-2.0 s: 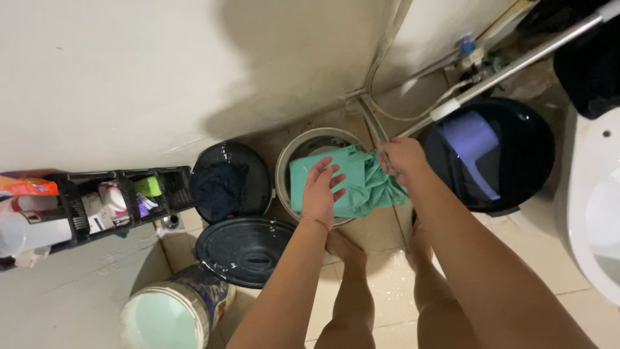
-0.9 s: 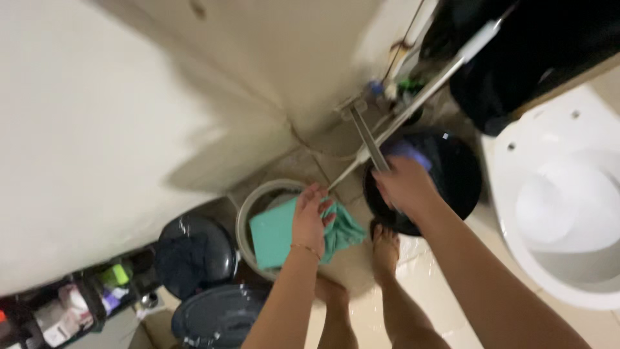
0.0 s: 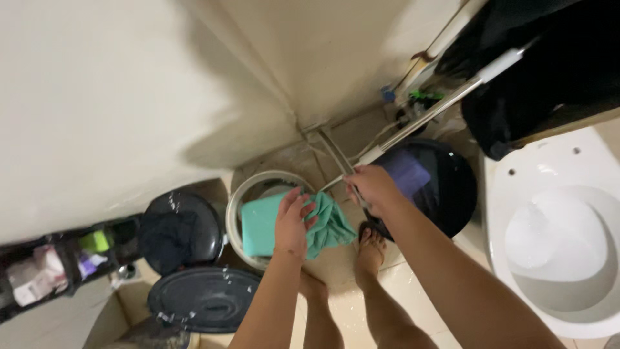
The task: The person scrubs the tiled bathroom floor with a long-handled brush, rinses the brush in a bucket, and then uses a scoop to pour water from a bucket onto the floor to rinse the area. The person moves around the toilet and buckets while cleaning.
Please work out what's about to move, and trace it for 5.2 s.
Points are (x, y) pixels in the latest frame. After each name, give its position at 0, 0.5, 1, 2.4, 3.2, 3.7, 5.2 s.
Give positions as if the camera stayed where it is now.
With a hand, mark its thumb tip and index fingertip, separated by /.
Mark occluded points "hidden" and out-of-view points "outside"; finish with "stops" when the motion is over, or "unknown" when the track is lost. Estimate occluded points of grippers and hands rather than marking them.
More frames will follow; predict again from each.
long-handled grey scrub brush: (340, 161) (336, 159) (347, 170) (366, 219) (360, 225) (356, 229) (305, 304)
left hand: (298, 199)/(299, 188) (298, 201)/(298, 191) (294, 229)/(294, 217) (326, 261)/(328, 252) (281, 231)/(283, 223) (291, 231)/(293, 222) (267, 323)/(262, 314)
right hand: (347, 175)/(350, 182) (340, 165)/(342, 170) (360, 199)/(359, 204) (370, 243)/(374, 228) (344, 209)/(341, 202) (366, 254)/(367, 247) (314, 330)/(311, 319)

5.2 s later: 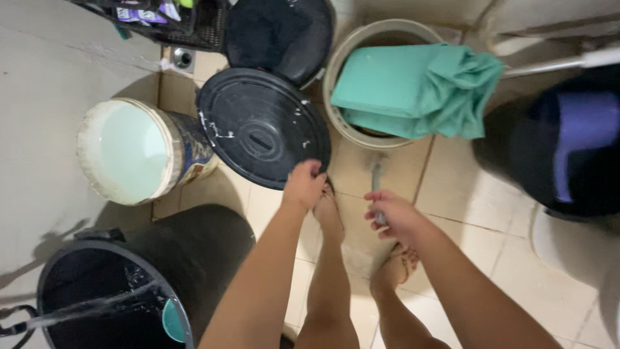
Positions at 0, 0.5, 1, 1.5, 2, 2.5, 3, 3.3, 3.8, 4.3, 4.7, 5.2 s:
long-handled grey scrub brush: (376, 181) (342, 142) (341, 158) (312, 145) (370, 75) (427, 39) (393, 45) (374, 11) (346, 6) hidden hidden hidden
large black plastic bin lid: (263, 129) (262, 127) (248, 160) (250, 183) (268, 178) (255, 167) (250, 154) (240, 158) (243, 165) (235, 251) (249, 329) outside
teal plastic water scoop: (174, 319) (174, 319) (174, 319) (174, 319) (174, 319) (174, 319) (174, 319) (174, 319) (174, 319) (174, 319) (174, 319) (200, 297)
left hand: (322, 175)/(318, 165) (293, 101)/(299, 88) (265, 148)/(268, 146) (222, 199)/(230, 194) (230, 207)/(229, 195) (225, 201)/(214, 193) (210, 192)/(201, 187) (198, 187)/(194, 188) (220, 213)/(208, 202) (219, 316)/(205, 302) outside outside
right hand: (373, 209)/(369, 200) (343, 134)/(342, 140) (331, 174)/(336, 171) (343, 172)/(340, 176) (461, 99)/(448, 110) (469, 64)/(455, 70) (414, 75)/(415, 60) (410, 46)/(403, 39) (377, 68)/(374, 73) (290, 173)/(292, 173) (186, 281)/(195, 277) (205, 272)/(205, 258)

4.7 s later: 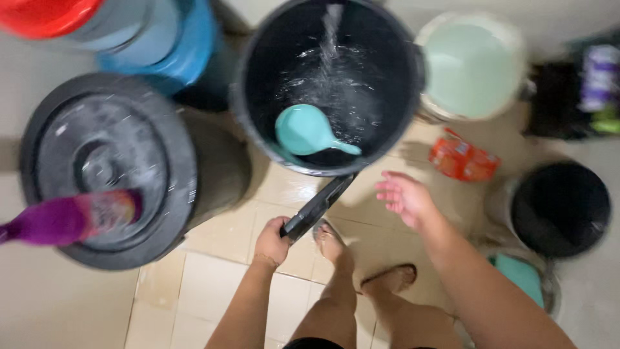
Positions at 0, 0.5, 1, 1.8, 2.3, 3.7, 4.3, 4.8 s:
large black plastic bin lid: (318, 207) (260, 216) (279, 201) (283, 229) (297, 248) (280, 226) (272, 239) (278, 250)
teal plastic water scoop: (305, 130) (311, 134) (306, 126) (315, 132) (278, 228) (355, 95) (333, 131) (271, 141)
left hand: (289, 237)/(289, 222) (252, 249)/(244, 236) (289, 247)/(274, 239) (296, 282)/(282, 276) (292, 284)/(274, 288) (298, 257)/(285, 252) (304, 262)/(301, 251) (302, 271)/(297, 259)
right hand: (391, 177)/(384, 175) (343, 144)/(348, 138) (332, 155)/(335, 152) (358, 163)/(362, 160) (334, 257)/(328, 241) (376, 121)/(380, 115) (361, 147)/(364, 143) (292, 192)/(292, 182)

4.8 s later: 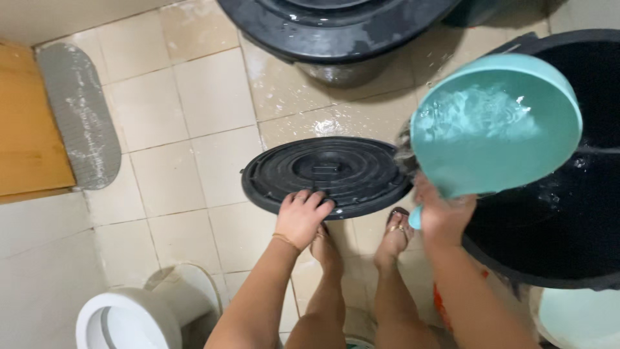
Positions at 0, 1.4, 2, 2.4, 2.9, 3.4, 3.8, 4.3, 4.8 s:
large black plastic bin lid: (327, 177) (352, 241) hidden hidden outside outside stops
teal plastic water scoop: (494, 128) outside outside outside outside (535, 188) (520, 191) (470, 153) (444, 135)
left hand: (319, 215)/(328, 204) (251, 221)/(255, 191) unknown
right hand: (421, 178)/(434, 171) (583, 203)/(596, 200) outside outside outside (500, 214)/(494, 212) (481, 214)/(494, 216) (457, 203)/(460, 190) (458, 218)/(448, 189)

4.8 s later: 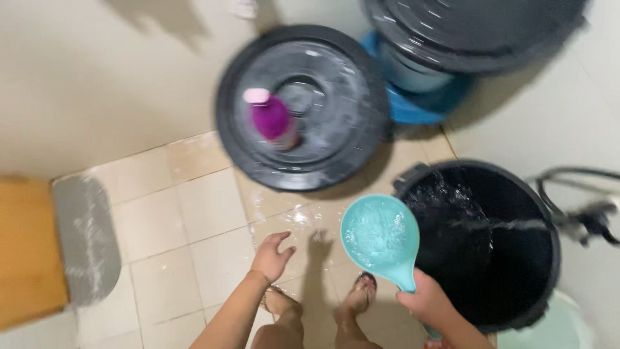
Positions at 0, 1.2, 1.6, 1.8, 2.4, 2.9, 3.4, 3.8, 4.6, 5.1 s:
teal plastic water scoop: (380, 236) (184, 166) (127, 125) (94, 119) (72, 151) (20, 145) (43, 146) outside outside (165, 348)
left hand: (292, 248)/(286, 233) (110, 213)/(117, 207) (80, 203)/(87, 200) (68, 201)/(76, 199) (16, 221)/(27, 219) outside/(10, 234) outside/(8, 254) outside/(7, 260) (121, 325)/(130, 325) (264, 273)/(266, 271)
right hand: (399, 291)/(390, 272) (199, 183)/(202, 186) (143, 133)/(147, 135) (117, 130)/(121, 132) (73, 149)/(79, 150) (32, 145)/(39, 149) (52, 158)/(57, 158) (2, 161)/outside (9, 251)/(22, 250) (118, 304)/(129, 311)

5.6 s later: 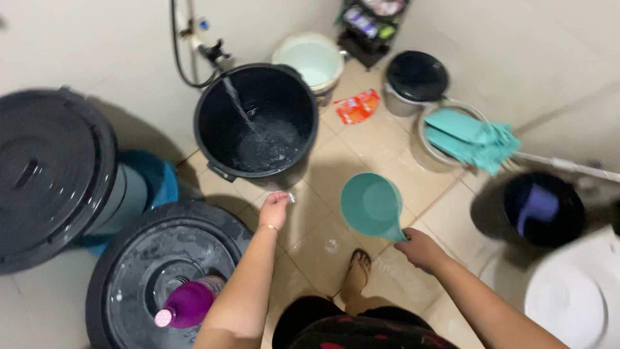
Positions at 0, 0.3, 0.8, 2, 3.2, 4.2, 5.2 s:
teal plastic water scoop: (371, 206) (346, 154) (278, 123) (281, 128) outside outside outside
left hand: (288, 198)/(287, 196) (274, 195)/(264, 188) (260, 173)/(245, 158) (245, 133)/(259, 134) outside outside outside
right hand: (396, 248)/(399, 242) (372, 187)/(375, 175) (300, 133)/(302, 132) (320, 151)/(319, 141) outside outside outside

